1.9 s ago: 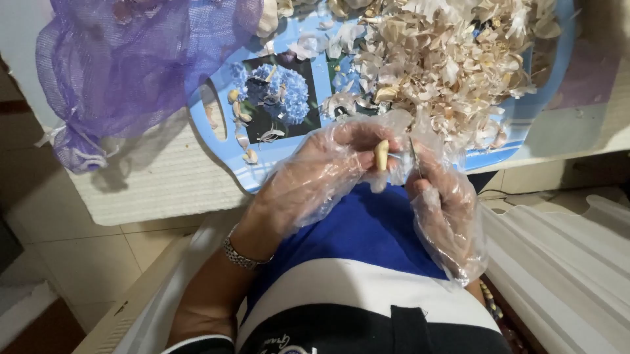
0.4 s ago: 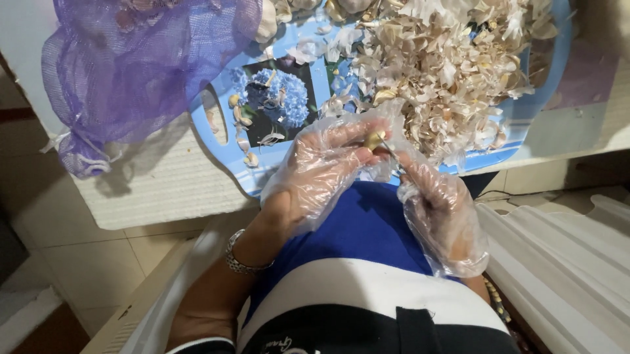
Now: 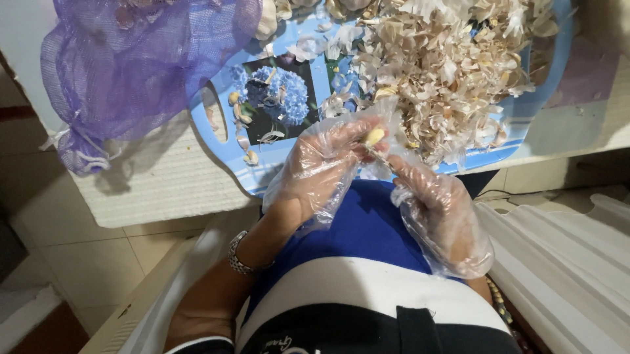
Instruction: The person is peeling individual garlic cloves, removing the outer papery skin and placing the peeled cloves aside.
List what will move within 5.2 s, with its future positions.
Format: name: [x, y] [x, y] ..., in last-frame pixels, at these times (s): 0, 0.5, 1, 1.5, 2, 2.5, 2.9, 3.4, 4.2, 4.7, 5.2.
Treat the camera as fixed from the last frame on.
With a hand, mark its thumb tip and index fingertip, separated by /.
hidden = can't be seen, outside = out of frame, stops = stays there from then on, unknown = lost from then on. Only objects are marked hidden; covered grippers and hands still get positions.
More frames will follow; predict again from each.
small paring knife: [384, 160] [385, 159] [394, 149] [390, 151] [393, 153] [390, 154] [391, 154] [388, 150] [389, 152] [377, 161] [388, 158]
pale garlic clove: [374, 137] [376, 130] [374, 127] [368, 130] [365, 131] [365, 130] [365, 132] [362, 132] [362, 134] [361, 136] [342, 158]
left hand: [319, 145]/[378, 122] [307, 139]/[370, 113] [347, 139]/[366, 101] [330, 127]/[371, 115] [303, 133]/[357, 115] [301, 138]/[351, 110] [317, 141]/[355, 119] [365, 136]/[374, 112] [300, 132]/[351, 105] [332, 155]/[353, 122] [263, 179]/[323, 118]
right hand: [403, 189]/[382, 152] [408, 186]/[388, 148] [401, 138]/[423, 195] [410, 158]/[375, 126] [422, 173]/[408, 173] [414, 168]/[375, 134] [401, 184]/[389, 143] [399, 182]/[387, 145] [398, 168]/[375, 157] [394, 168]/[375, 170] [400, 173]/[381, 167]

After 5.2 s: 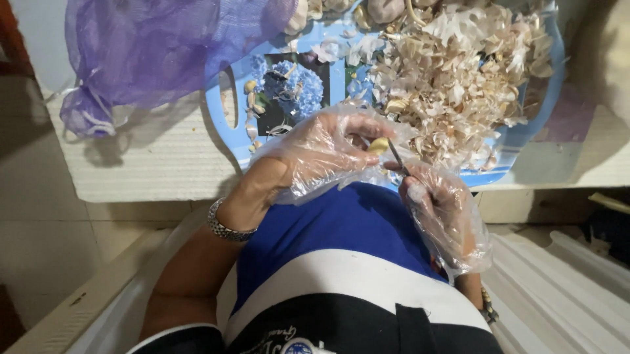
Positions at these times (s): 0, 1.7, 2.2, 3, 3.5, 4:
small paring knife: [400, 162] hidden hidden hidden hidden [419, 164]
left hand: [298, 158]/[364, 108] [329, 111]/[321, 115] [384, 93]/[388, 88] [386, 145]/[391, 112] [364, 131]/[380, 95] [348, 166]/[372, 119]

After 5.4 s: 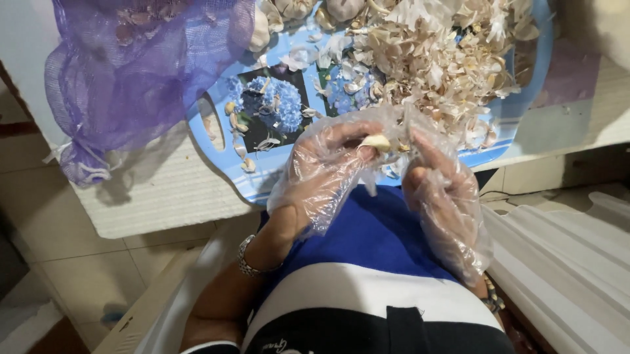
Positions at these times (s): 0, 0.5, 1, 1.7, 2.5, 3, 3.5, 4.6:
small paring knife: [411, 157] [395, 159] [400, 155] [402, 156] [422, 134] [387, 154] [413, 146] [406, 153]
curved garlic clove: [376, 143] [379, 136] [383, 148] [382, 144] [379, 153] [369, 142] [367, 141] [377, 156]
left hand: [383, 152]/[380, 126] [371, 155]/[372, 126] [379, 161]/[378, 135] [379, 143]/[382, 124] [374, 163]/[386, 140] [383, 150]/[373, 126] [371, 140]/[372, 124] [381, 155]/[379, 136]
right hand: [411, 171]/[405, 132] [401, 173]/[393, 138] [393, 170]/[391, 145] [406, 162]/[403, 170] [426, 143]/[425, 169] [397, 169]/[385, 150] [415, 157]/[396, 159] [412, 164]/[412, 175]

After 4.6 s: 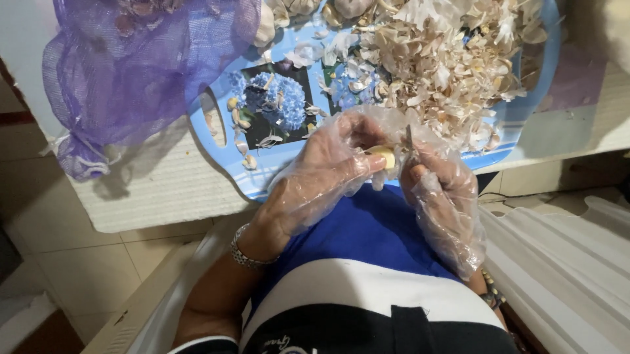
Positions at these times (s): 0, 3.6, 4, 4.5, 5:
small paring knife: [411, 155] [381, 85] [366, 116] [348, 151] [355, 156]
white garlic bulb: [300, 4] [313, 21] [307, 97] [309, 113] [311, 117]
left hand: [388, 158]/[386, 138] [329, 34]/[318, 4] [328, 109]/[320, 94] [298, 112]/[308, 91] [329, 128]/[321, 109]
right hand: [417, 167]/[416, 178] [386, 90]/[364, 111] [315, 101]/[305, 68] [305, 110]/[308, 108] [306, 125]/[316, 116]

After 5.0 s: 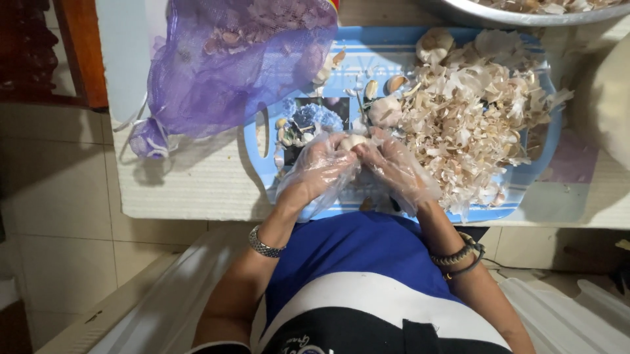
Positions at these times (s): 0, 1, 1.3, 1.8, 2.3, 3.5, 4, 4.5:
small paring knife: [384, 185] [383, 132] [385, 157] [385, 158] [383, 164] [386, 163] [382, 157] [378, 157]
white garlic bulb: [352, 145] [352, 135] [354, 132] [356, 130] [354, 131] [359, 132] [358, 130] [358, 126]
left hand: [367, 156]/[359, 140] [360, 136]/[354, 116] [359, 145]/[351, 116] [366, 136]/[357, 117] [363, 137]/[351, 120] [350, 143]/[345, 127] [349, 147]/[347, 134] [364, 138]/[350, 123]
right hand: [348, 150]/[355, 145] [392, 159]/[382, 143] [385, 168]/[385, 154] [378, 178]/[380, 170] [390, 194]/[393, 191] [392, 175]/[390, 175] [390, 179]/[382, 165] [384, 189]/[379, 164]

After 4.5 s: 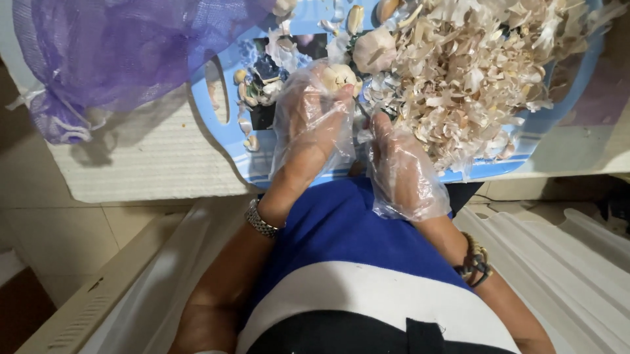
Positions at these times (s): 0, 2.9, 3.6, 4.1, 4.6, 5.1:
small paring knife: [367, 115] hidden hidden [426, 84] hidden hidden
white garlic bulb: [339, 81] [350, 85] [379, 105] [373, 102] [368, 101] [353, 102]
left hand: [348, 95]/[328, 77] [344, 93]/[345, 77] [375, 113]/[377, 87] [368, 116]/[349, 90] [362, 133]/[370, 111] [333, 92]/[343, 88]
right hand: [375, 153]/[368, 124] [381, 144]/[381, 153] [380, 120]/[392, 92] [378, 109]/[415, 72] [379, 119]/[381, 103] [368, 107]/[368, 106]

